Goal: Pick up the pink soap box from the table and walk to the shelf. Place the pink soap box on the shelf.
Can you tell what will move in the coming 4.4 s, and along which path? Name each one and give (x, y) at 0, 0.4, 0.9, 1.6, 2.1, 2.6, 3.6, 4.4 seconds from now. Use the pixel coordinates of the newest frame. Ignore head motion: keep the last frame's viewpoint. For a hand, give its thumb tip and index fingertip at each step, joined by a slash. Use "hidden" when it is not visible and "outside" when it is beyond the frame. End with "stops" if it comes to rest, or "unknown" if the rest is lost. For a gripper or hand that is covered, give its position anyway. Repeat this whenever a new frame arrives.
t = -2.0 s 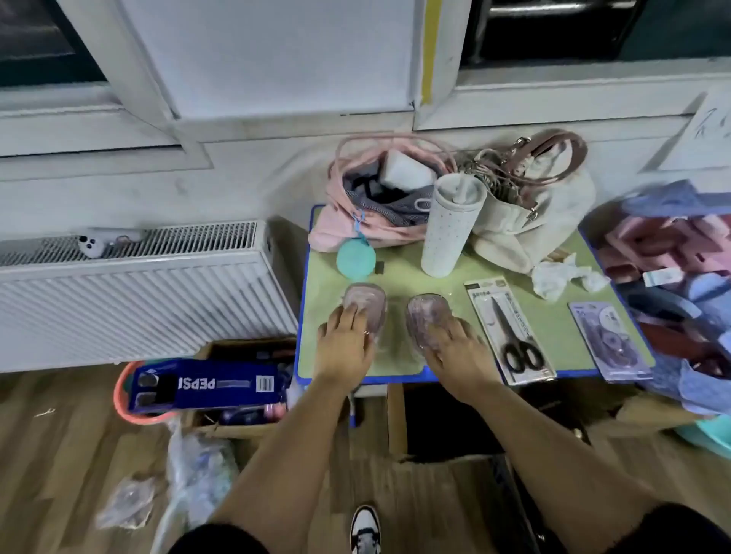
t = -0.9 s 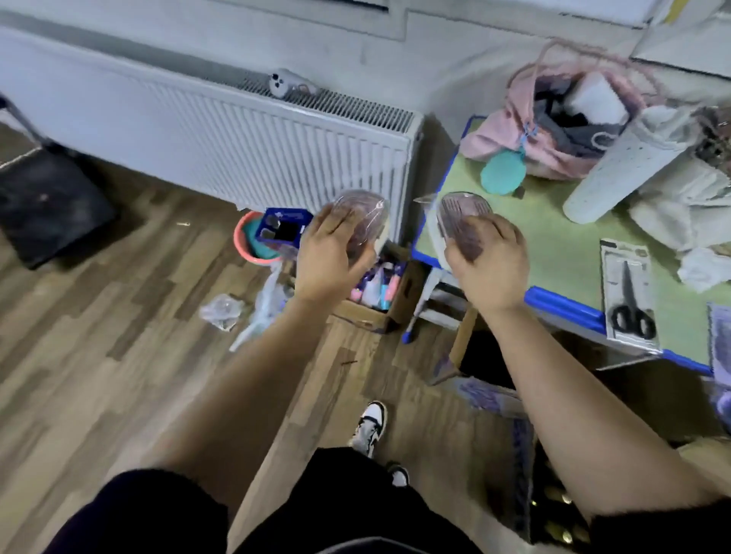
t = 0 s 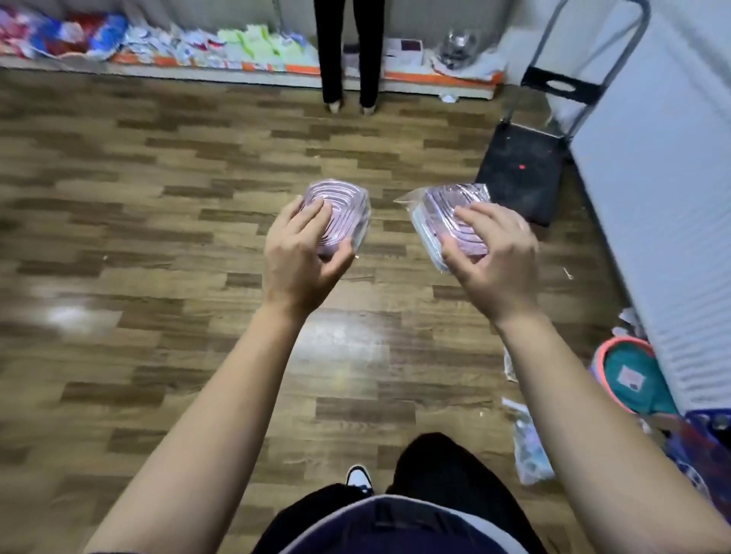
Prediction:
pink soap box: (336, 217) (234, 121) (102, 52) outside outside outside outside outside
pink soap box: (452, 223) (334, 127) (184, 45) outside outside outside outside outside
left hand: (340, 234)/(322, 209) (233, 120)/(215, 107) (100, 42)/(81, 35) outside outside outside outside outside
right hand: (449, 235)/(459, 217) (314, 110)/(321, 102) (157, 16)/(163, 15) outside outside outside outside outside

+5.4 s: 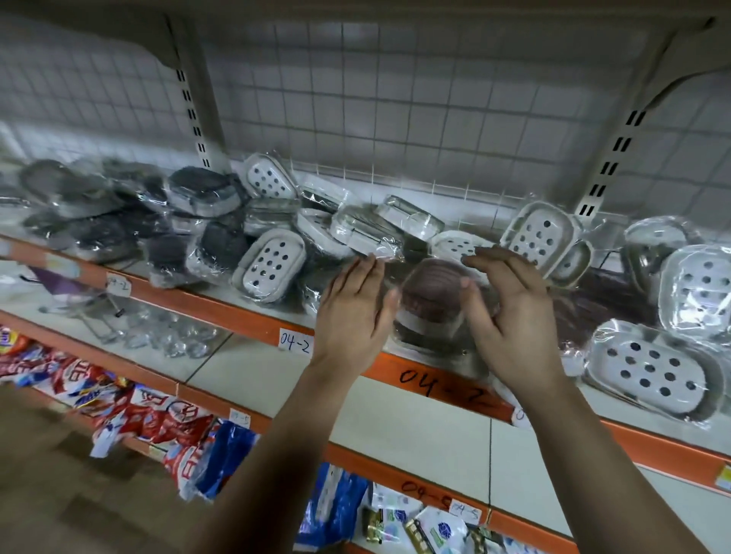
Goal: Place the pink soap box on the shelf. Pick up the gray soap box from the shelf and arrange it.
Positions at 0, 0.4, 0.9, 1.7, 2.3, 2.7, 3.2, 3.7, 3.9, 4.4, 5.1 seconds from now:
gray soap box: (171, 258) (171, 258) (171, 258) (159, 252) (140, 255) (151, 256) (97, 305) (184, 392) (216, 378) (259, 335) (250, 340)
gray soap box: (217, 249) (217, 249) (217, 249) (202, 255) (203, 256) (175, 260) (147, 339) (229, 404) (246, 398) (261, 381) (276, 359)
left hand: (389, 287)/(377, 265) (270, 267)/(274, 252) (155, 259)/(167, 244) (147, 256)/(161, 254) (124, 263)/(144, 248) (151, 271)/(143, 260) (84, 316)/(86, 304) (181, 404)/(185, 391) (217, 387)/(219, 375) (264, 348)/(261, 332) (223, 370)/(229, 353)
right hand: (469, 277)/(465, 261) (335, 262)/(344, 251) (194, 250)/(217, 241) (189, 266)/(211, 250) (186, 272)/(206, 259) (154, 265)/(183, 262) (125, 355)/(160, 343) (217, 412)/(241, 407) (236, 406)/(258, 399) (253, 389)/(272, 383) (265, 365)/(282, 360)

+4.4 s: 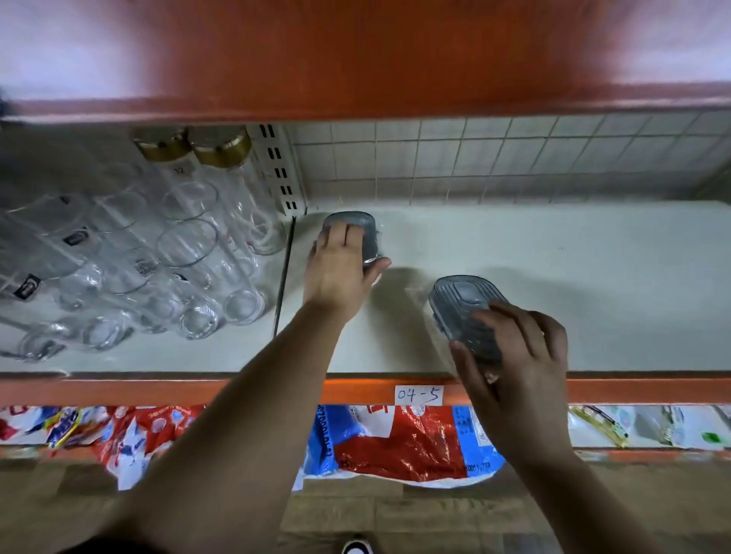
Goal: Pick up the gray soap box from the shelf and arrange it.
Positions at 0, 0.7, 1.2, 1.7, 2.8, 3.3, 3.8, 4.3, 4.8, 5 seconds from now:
gray soap box: (468, 320) (437, 267) (422, 240) stops
left hand: (383, 257)/(356, 232) (334, 323)/(318, 289) (333, 322)/(321, 291) (341, 384)/(332, 356) unknown
right hand: (462, 341)/(479, 314) (418, 286)/(439, 268) (408, 260)/(424, 237) (461, 339)/(453, 316) unknown

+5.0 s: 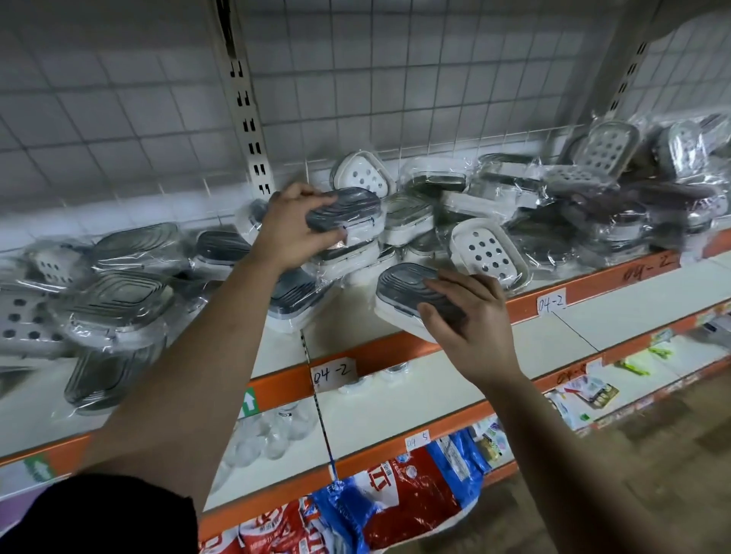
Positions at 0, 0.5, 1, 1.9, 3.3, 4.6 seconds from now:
gray soap box: (418, 299) (458, 314) (513, 400) (441, 414) (413, 385) (408, 385)
gray soap box: (345, 216) (380, 257) (462, 421) (371, 402) stops
left hand: (345, 234)/(334, 198) (396, 277)/(358, 245) (477, 434)/(428, 412) (393, 405)/(364, 400) (374, 435)/(351, 423) (290, 309)/(283, 308)
right hand: (424, 302)/(426, 282) (476, 321)/(468, 298) (533, 416)/(523, 390) (442, 419)/(444, 408) (419, 398)/(417, 389) (386, 271)/(377, 271)

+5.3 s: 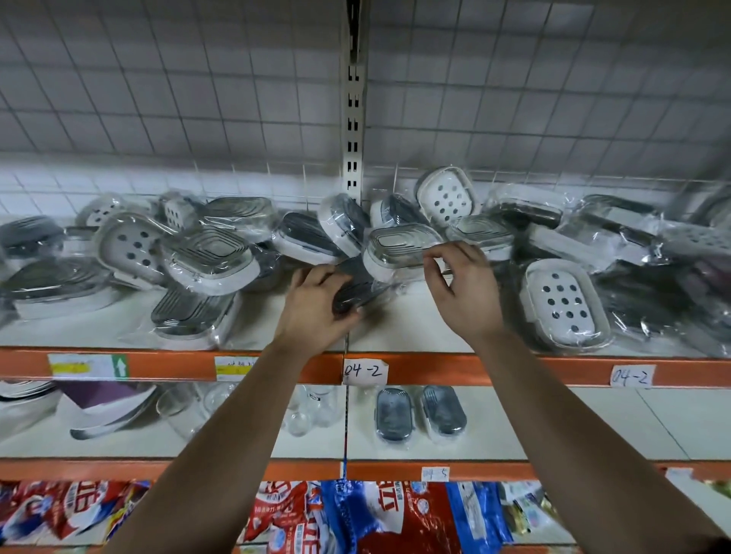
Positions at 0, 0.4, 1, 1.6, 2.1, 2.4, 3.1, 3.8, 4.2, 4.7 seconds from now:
gray soap box: (359, 288) (335, 297) (294, 291) (290, 289) (290, 292) (290, 295) (293, 296) (427, 440) (451, 497) (409, 403)
gray soap box: (344, 222) (344, 222) (344, 222) (336, 222) (338, 228) (335, 232) (349, 230) (523, 393) (535, 473) (476, 427)
left hand: (358, 311)/(345, 281) (337, 312)/(325, 284) (304, 307)/(284, 285) (301, 307)/(281, 284) (301, 309)/(281, 287) (303, 310)/(281, 289) (304, 307)/(283, 290) (437, 460)/(399, 421) (459, 519)/(420, 479) (418, 410)/(397, 396)
right hand: (431, 260)/(426, 260) (425, 251)/(420, 252) (351, 214)/(353, 213) (320, 226)/(345, 213) (346, 239)/(342, 208) (337, 243)/(342, 214) (347, 258)/(337, 206) (539, 430)/(530, 352) (556, 512)/(542, 453) (478, 453)/(481, 421)

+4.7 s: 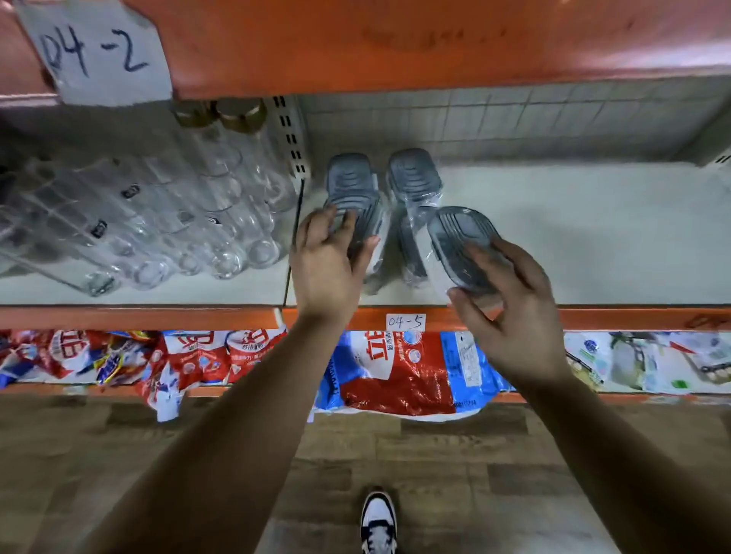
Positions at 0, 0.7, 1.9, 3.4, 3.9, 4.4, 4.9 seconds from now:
gray soap box: (356, 223) (353, 167) (343, 178) (343, 178) hidden hidden hidden
gray soap box: (460, 251) (451, 240) (412, 168) (64, 66) hidden hidden hidden
left hand: (369, 232)/(344, 217) (375, 180)/(355, 176) (330, 259)/(323, 255) unknown
right hand: (458, 289)/(473, 243) (445, 274)/(460, 240) (406, 203)/(422, 170) unknown

